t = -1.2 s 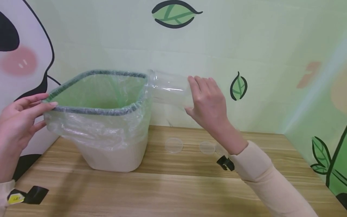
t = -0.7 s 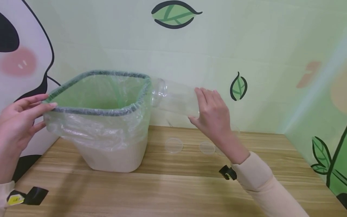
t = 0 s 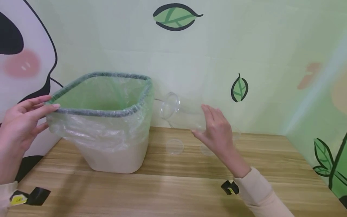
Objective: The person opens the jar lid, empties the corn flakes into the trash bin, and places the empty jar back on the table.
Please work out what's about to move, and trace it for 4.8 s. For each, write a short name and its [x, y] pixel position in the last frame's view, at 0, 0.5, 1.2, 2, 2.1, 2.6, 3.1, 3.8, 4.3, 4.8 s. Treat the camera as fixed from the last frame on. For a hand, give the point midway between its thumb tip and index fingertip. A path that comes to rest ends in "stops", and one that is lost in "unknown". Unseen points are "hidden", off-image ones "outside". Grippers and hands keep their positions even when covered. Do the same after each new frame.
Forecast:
clear plastic jar: [185, 115] [188, 119] [189, 121] [192, 127] [193, 127] [195, 128] [196, 129] [193, 129] stops
right hand: [194, 117] [194, 122] [190, 127] [190, 130] [190, 130] [191, 131] [192, 132] [189, 132] stops

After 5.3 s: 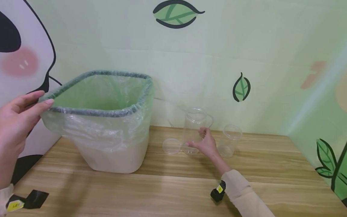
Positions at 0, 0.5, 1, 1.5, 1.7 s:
left hand: [56, 98] [57, 95] [60, 92] [76, 85] [87, 83]
right hand: [190, 133] [196, 133] [207, 130] [221, 124] [225, 121]

